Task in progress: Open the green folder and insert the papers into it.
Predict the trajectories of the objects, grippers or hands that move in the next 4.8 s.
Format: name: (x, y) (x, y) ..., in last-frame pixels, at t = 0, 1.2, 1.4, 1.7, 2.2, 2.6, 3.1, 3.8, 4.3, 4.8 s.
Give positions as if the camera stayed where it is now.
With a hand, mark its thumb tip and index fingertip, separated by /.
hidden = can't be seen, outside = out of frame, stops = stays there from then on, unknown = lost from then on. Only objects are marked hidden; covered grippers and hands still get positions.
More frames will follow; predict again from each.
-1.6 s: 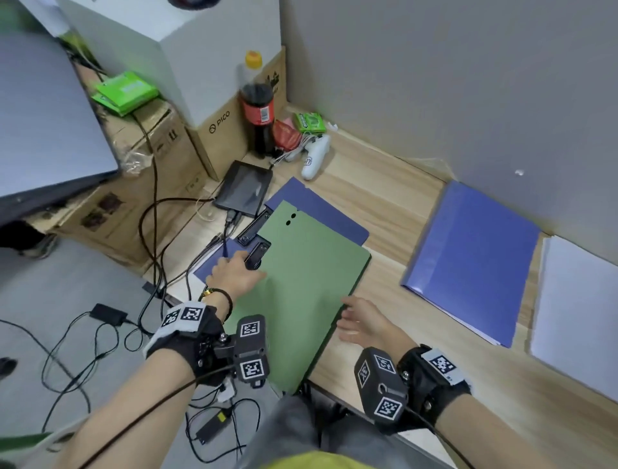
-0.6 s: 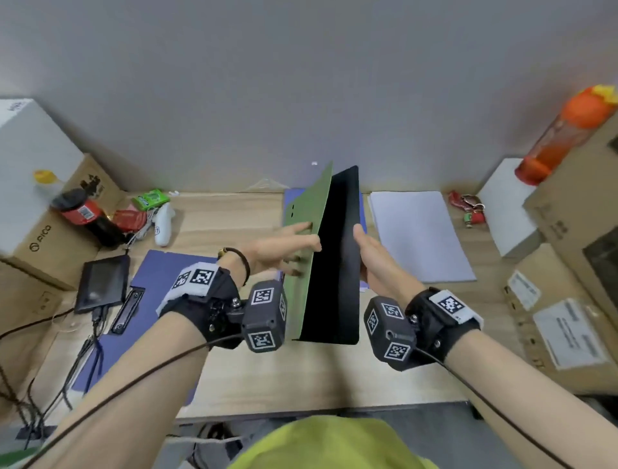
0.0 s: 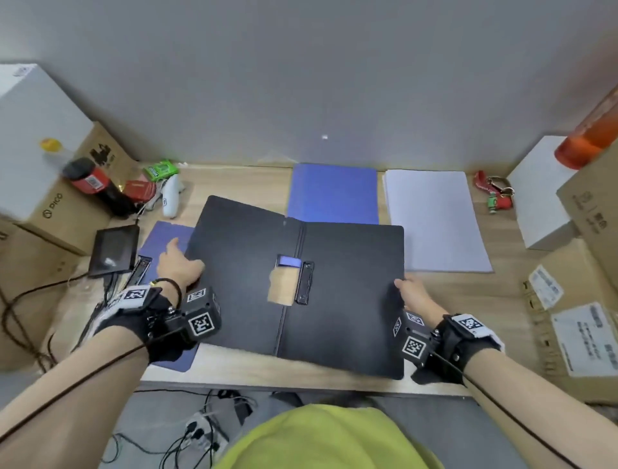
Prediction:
green folder: (297, 288) (284, 285) stops
bunch of white papers: (435, 219) (435, 219) (435, 219) (435, 219) (435, 215) (435, 214) (444, 210) (381, 95) (350, 171) (341, 200)
left hand: (200, 266)/(182, 247) (365, 247)/(364, 242) (391, 244)/(384, 236) (397, 241)/(402, 234) (401, 241)/(407, 235) (410, 226)/(421, 221) (413, 218)/(405, 216) (326, 149)/(332, 126) (301, 184)/(308, 176) (293, 208)/(302, 215)
right hand: (397, 285)/(385, 279) (454, 253)/(445, 248) (483, 256)/(476, 247) (482, 253)/(477, 258) (496, 251)/(490, 251) (488, 242)/(481, 242) (492, 257)/(484, 246) (424, 153)/(416, 140) (383, 190)/(373, 179) (378, 220)/(374, 218)

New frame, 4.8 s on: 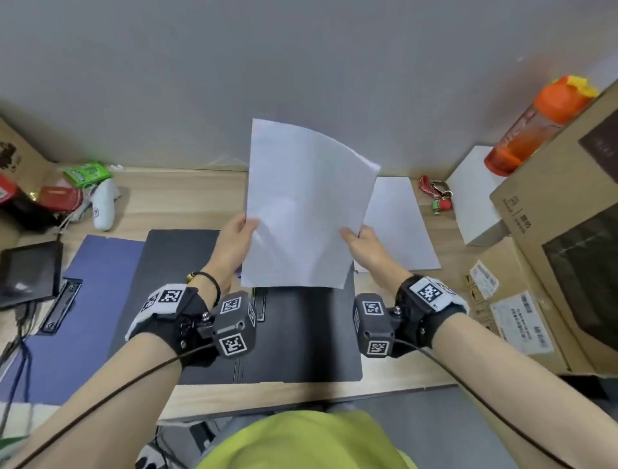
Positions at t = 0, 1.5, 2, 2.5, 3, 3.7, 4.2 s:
green folder: (243, 305) (255, 304) (251, 303) (251, 303) (249, 302) (253, 302) (207, 250)
bunch of white papers: (304, 208) (315, 303) (303, 299) (304, 298) (307, 299) (302, 289) (260, 239)
left hand: (257, 219)/(266, 225) (265, 294)/(254, 277) (260, 297)/(256, 276) (268, 298)/(250, 282) (200, 297)/(196, 288) (142, 312)/(130, 303) (96, 250)/(95, 226)
right hand: (343, 228)/(338, 226) (350, 299)/(341, 289) (340, 299)/(327, 287) (340, 296)/(330, 283) (344, 286)/(337, 277) (259, 296)/(262, 296) (234, 239)/(227, 241)

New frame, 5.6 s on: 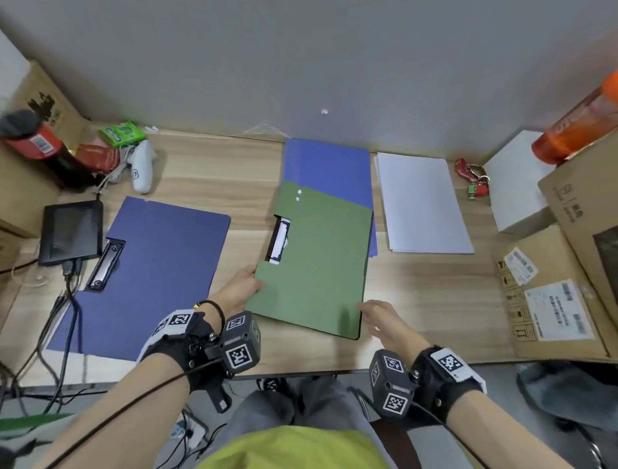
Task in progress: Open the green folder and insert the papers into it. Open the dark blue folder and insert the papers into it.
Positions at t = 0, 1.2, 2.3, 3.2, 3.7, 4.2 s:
green folder: (317, 259) (342, 192) (344, 181) (316, 191) stops
dark blue folder: (150, 278) (150, 278) (150, 278) (170, 283) (179, 294) (153, 287)
left hand: (259, 289)/(270, 274) (285, 233)/(288, 220) (285, 239)/(286, 220) (206, 295)/(206, 280) (186, 294)/(180, 308) (134, 271)/(149, 288)
right hand: (355, 305)/(357, 303) (369, 262)/(369, 257) (383, 255)/(381, 248) (278, 286)/(272, 281) (283, 279)/(278, 283) (252, 276)/(258, 273)

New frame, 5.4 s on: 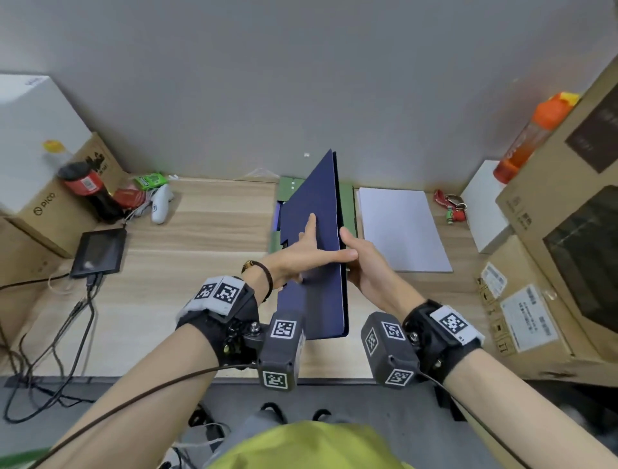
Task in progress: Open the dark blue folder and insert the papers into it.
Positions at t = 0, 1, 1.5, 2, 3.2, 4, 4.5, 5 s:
dark blue folder: (314, 251) (278, 276) (276, 292) (259, 296) (249, 298) stops
bunch of white papers: (402, 228) (402, 228) (402, 228) (402, 228) (402, 228) (404, 232) (411, 225) (381, 161)
left hand: (359, 252)/(312, 213) (171, 266)/(176, 249) (223, 279)/(208, 259) (230, 295)/(207, 276) (372, 238)/(372, 233) (382, 241)/(367, 240) (390, 234)/(369, 233) (343, 188)/(339, 179)
right hand: (336, 228)/(320, 234) (377, 283)/(368, 282) (372, 305)/(385, 294) (334, 304)/(350, 292) (449, 259)/(450, 253) (438, 258)/(449, 264) (444, 255)/(441, 248) (404, 226)/(408, 213)

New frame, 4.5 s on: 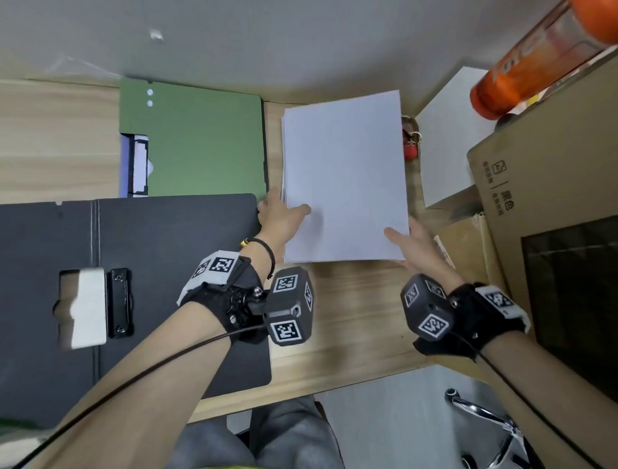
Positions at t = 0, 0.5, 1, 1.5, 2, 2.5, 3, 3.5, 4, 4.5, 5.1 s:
dark blue folder: (99, 308) (99, 308) (99, 308) (99, 308) (99, 308) (99, 308) (99, 308) (97, 313) (113, 314) (118, 315) (121, 313)
bunch of white papers: (346, 179) (291, 86) outside (173, 52) (182, 135) (184, 278) (191, 336) (229, 318) (213, 307) (175, 310) (167, 306)
left hand: (314, 201)/(286, 189) (208, 160)/(197, 137) outside outside (68, 156)/(87, 126) (104, 264)/(129, 243) (105, 317)/(99, 308) (137, 308)/(121, 290) (119, 310)/(111, 275) (107, 316)/(103, 282) (108, 316)/(108, 285)
right hand: (385, 229)/(383, 216) (330, 224)/(339, 196) (205, 86)/(204, 31) (243, 94)/(241, 53) (242, 178)/(235, 167) (195, 280)/(194, 277) (205, 340)/(223, 316) (252, 323)/(255, 306) (236, 311)/(235, 293) (198, 301)/(186, 289) (182, 300)/(176, 286)

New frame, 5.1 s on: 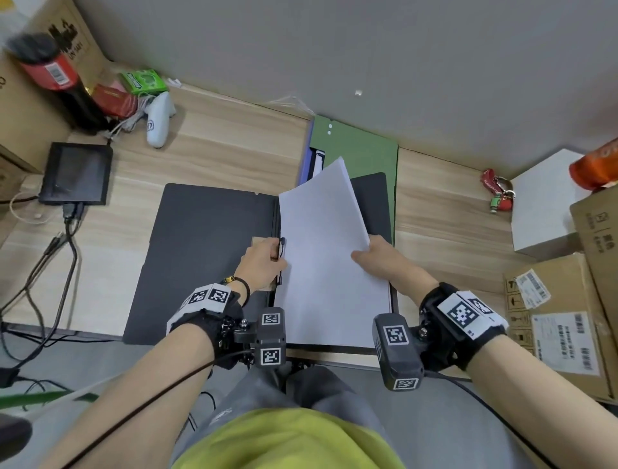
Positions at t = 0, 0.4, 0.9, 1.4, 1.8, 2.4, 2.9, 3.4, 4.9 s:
dark blue folder: (270, 268) (269, 267) (269, 265) (266, 232) (278, 216) (343, 279) (336, 285) (357, 220) (356, 175)
bunch of white papers: (330, 261) (331, 266) (325, 257) (332, 229) (332, 239) hidden hidden hidden hidden
left hand: (282, 260)/(279, 241) (269, 247)/(265, 231) (153, 270)/(134, 255) (157, 224)/(158, 206) (285, 169)/(284, 151) (278, 243)/(280, 249) (295, 281)/(302, 270) (315, 212)/(321, 217) (300, 188)/(300, 180)
right hand: (357, 254)/(345, 247) (361, 246)/(380, 236) (294, 269)/(291, 269) (303, 240)/(302, 243) (293, 170)/(269, 190) (385, 304)/(397, 295) (372, 320)/(376, 318) (384, 281)/(375, 280) (387, 237)/(393, 225)

